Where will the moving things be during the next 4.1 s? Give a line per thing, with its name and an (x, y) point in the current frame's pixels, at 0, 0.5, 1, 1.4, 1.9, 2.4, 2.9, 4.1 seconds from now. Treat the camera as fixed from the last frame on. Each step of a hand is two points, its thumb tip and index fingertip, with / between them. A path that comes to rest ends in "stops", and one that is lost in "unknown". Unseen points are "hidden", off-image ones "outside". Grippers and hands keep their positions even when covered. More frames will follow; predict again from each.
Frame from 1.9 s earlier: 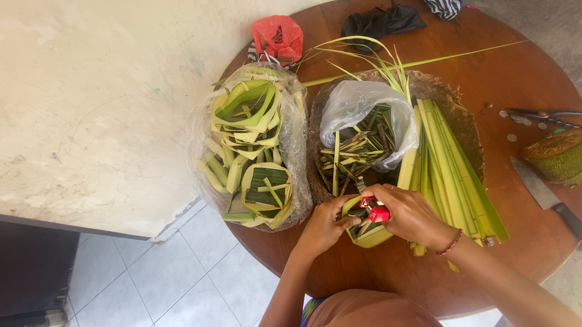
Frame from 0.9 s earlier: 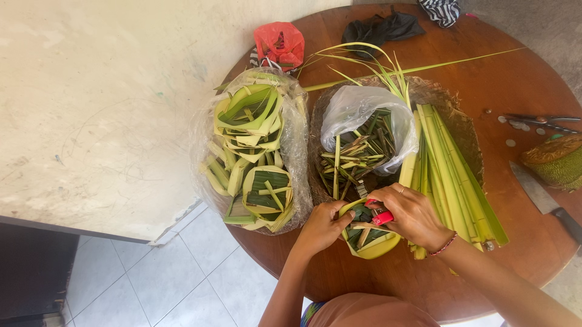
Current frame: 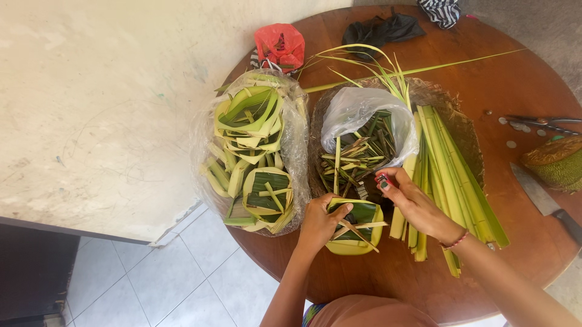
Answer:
red stapler: (383, 183) (376, 215) (384, 204) (373, 211) (362, 213) (385, 196) (474, 218) (471, 237)
palm-leaf tray with crossed sticks: (356, 226) (358, 229) (359, 216) (363, 229) (357, 226) (264, 186) stops
left hand: (351, 205)/(347, 206) (363, 208)/(357, 208) (344, 200)/(341, 199) (355, 210)/(354, 207) (352, 219)/(351, 207) (248, 173)/(237, 161) (316, 192)/(315, 183) (414, 218)/(411, 214)
right hand: (381, 186)/(380, 174) (370, 222)/(368, 200) (377, 207)/(384, 196) (377, 221)/(369, 191) (367, 219)/(367, 206) (382, 204)/(381, 182) (504, 197)/(463, 192) (464, 244)/(480, 227)

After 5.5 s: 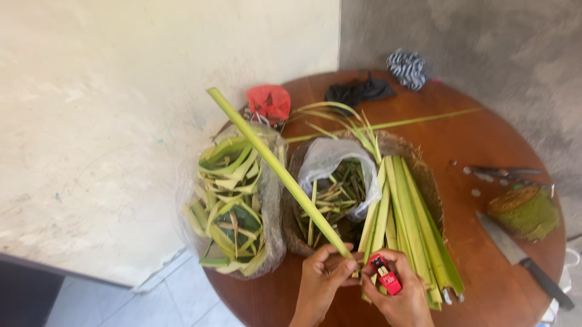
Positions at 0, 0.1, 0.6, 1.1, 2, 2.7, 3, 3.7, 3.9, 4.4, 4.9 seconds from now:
red stapler: (386, 276) (390, 273) (393, 268) (389, 263) (381, 261) (382, 268) (373, 266) (350, 291) (348, 290) (354, 263) (347, 272)
pale green palm leaf strip: (284, 175) (293, 176) (290, 209) (260, 229) (289, 258) (275, 240) (283, 239) (314, 236) (319, 239) (313, 230) (287, 241)
left hand: (352, 261)/(351, 247) (357, 264)/(355, 248) (356, 267)/(355, 257) (335, 254)/(336, 250) (324, 268)/(330, 265) (333, 283)/(331, 278) (333, 287)/(329, 280) (330, 287)/(327, 271) (327, 287)/(326, 271) (341, 288)/(324, 249) (315, 259)/(313, 254)
right hand: (365, 279)/(377, 256) (364, 277)/(377, 256) (368, 269)/(379, 250) (364, 267)/(374, 245) (357, 266)/(360, 242) (356, 284)/(358, 256) (350, 280)/(354, 257) (340, 304)/(338, 281) (338, 301)/(341, 283) (336, 269)/(340, 252) (339, 280)/(341, 260)

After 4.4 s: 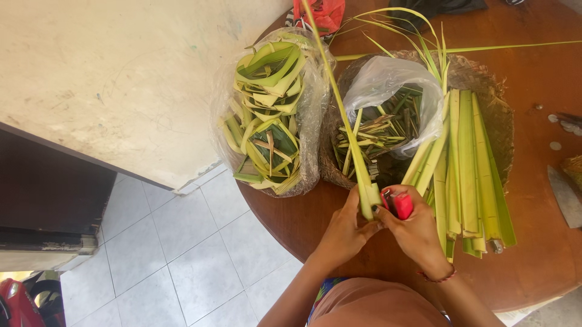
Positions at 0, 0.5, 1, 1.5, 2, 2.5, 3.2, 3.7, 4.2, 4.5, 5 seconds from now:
red stapler: (399, 204) (389, 211) (411, 205) (430, 224) (419, 220) (429, 222) (422, 223) (435, 201) (453, 207) (457, 215) (437, 217)
pale green palm leaf strip: (359, 163) (328, 171) (337, 186) (363, 186) (391, 192) (397, 195) (400, 189) (382, 184) (389, 188) (405, 194) (411, 191)
left hand: (382, 225)/(368, 185) (356, 193)/(354, 188) (358, 200)/(363, 199) (386, 220)/(385, 211) (400, 232)/(397, 223) (392, 229)/(395, 212) (394, 222)/(388, 205) (407, 208)/(396, 180) (399, 196)/(403, 198) (408, 207)/(411, 207) (414, 225)/(413, 214)
right hand: (377, 207)/(385, 191) (378, 218)/(384, 199) (389, 214)/(404, 195) (411, 230)/(424, 200) (401, 232)/(416, 202) (417, 236)/(419, 199) (410, 229)/(411, 199) (421, 209)/(430, 196) (430, 214)/(443, 196) (429, 220)/(446, 200) (421, 224)/(439, 203)

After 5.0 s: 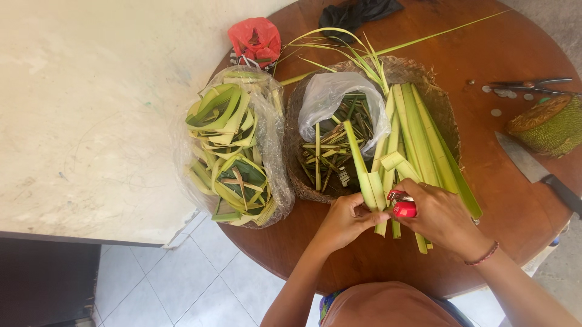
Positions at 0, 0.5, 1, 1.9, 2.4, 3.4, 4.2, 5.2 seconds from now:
red stapler: (402, 205) (407, 204) (394, 215) (417, 195) (419, 196) (407, 210) (415, 202) (431, 189)
pale green palm leaf strip: (374, 186) (375, 187) (392, 187) (388, 189) (385, 181) (380, 176) (377, 179) (395, 217)
left hand: (384, 218)/(381, 207) (378, 211)/(379, 194) (377, 213)/(374, 202) (369, 189)/(375, 188) (380, 200)/(386, 203) (385, 213)/(384, 197) (381, 209)/(378, 198) (366, 199)/(366, 175)
right hand: (390, 215)/(400, 192) (398, 218)/(395, 187) (389, 224)/(388, 206) (408, 205)/(414, 184) (398, 207)/(413, 181) (403, 230)/(394, 188) (408, 216)/(396, 185) (414, 194)/(414, 177)

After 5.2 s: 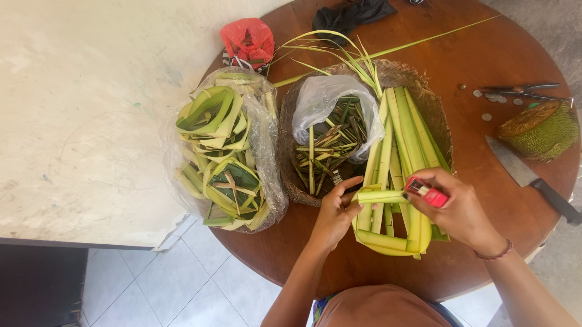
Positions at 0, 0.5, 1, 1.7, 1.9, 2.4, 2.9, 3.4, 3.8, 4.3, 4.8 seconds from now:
red stapler: (427, 193) (410, 193) (391, 201) (429, 172) (422, 181) (425, 181) (409, 182) (405, 188) (409, 189) (424, 191) (426, 197)
pale green palm leaf strip: (391, 221) (386, 219) (400, 228) (405, 182) (401, 173) (397, 168) (399, 161) (411, 167) stops
dark green banana leaf square: hidden hidden hidden hidden hidden hidden (351, 142) (368, 185) (382, 184) (388, 200) (382, 203)
left hand: (363, 203)/(362, 178) (361, 193)/(365, 189) (376, 199)/(378, 190) (341, 126)/(344, 124) (341, 114)/(342, 108) (343, 108)/(344, 104) (350, 156)/(347, 158) (380, 195)/(365, 199) (382, 203)/(370, 194) (382, 202)/(373, 199) (380, 205)/(376, 196)
right hand: (410, 198)/(410, 181) (395, 201)/(406, 176) (388, 212)/(392, 192) (412, 180)/(422, 156) (409, 190)/(417, 161) (408, 189)/(418, 162) (389, 190)/(393, 178) (380, 190)/(389, 178) (389, 192)/(394, 183) (407, 195)/(411, 185) (408, 203)/(410, 193)

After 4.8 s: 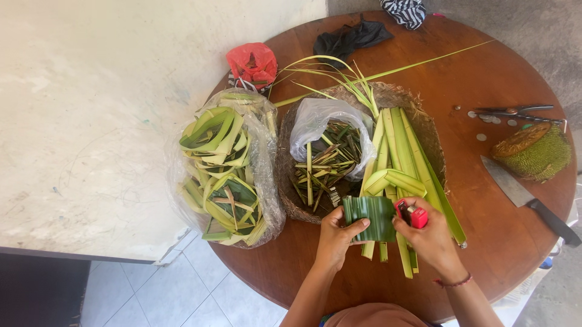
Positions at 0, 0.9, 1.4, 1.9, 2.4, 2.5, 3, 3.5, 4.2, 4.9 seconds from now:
red stapler: (413, 214) (433, 237) (484, 213) (465, 187) (431, 184) (431, 184) (449, 186) (447, 180) (420, 183) (385, 182)
pale green palm leaf strip: (394, 185) (394, 185) (394, 185) (393, 181) (405, 178) (406, 178) (407, 180) (398, 175) (397, 177) (381, 187)
dark green banana leaf square: (370, 219) (390, 223) (439, 193) (425, 176) (403, 181) (403, 180) (402, 180) (395, 175) (393, 176) (400, 187)
curled dark green banana leaf piece: hidden (346, 224) (380, 220) (385, 216) stops
left hand: (367, 221)/(364, 212) (360, 224)/(362, 218) (380, 224)/(376, 210) (372, 182)/(368, 174) (384, 187)/(378, 182) (384, 186)/(378, 186) (387, 189)/(382, 186) (379, 184)/(369, 179) (374, 184)/(368, 186) (373, 190)/(366, 173)
right hand: (395, 220)/(398, 210) (411, 228)/(417, 219) (458, 201)/(472, 196) (440, 185)/(454, 177) (416, 185)/(434, 176) (415, 182)/(436, 173) (423, 184)/(444, 178) (438, 182)/(444, 179) (415, 191)/(421, 184) (391, 183)/(383, 168)

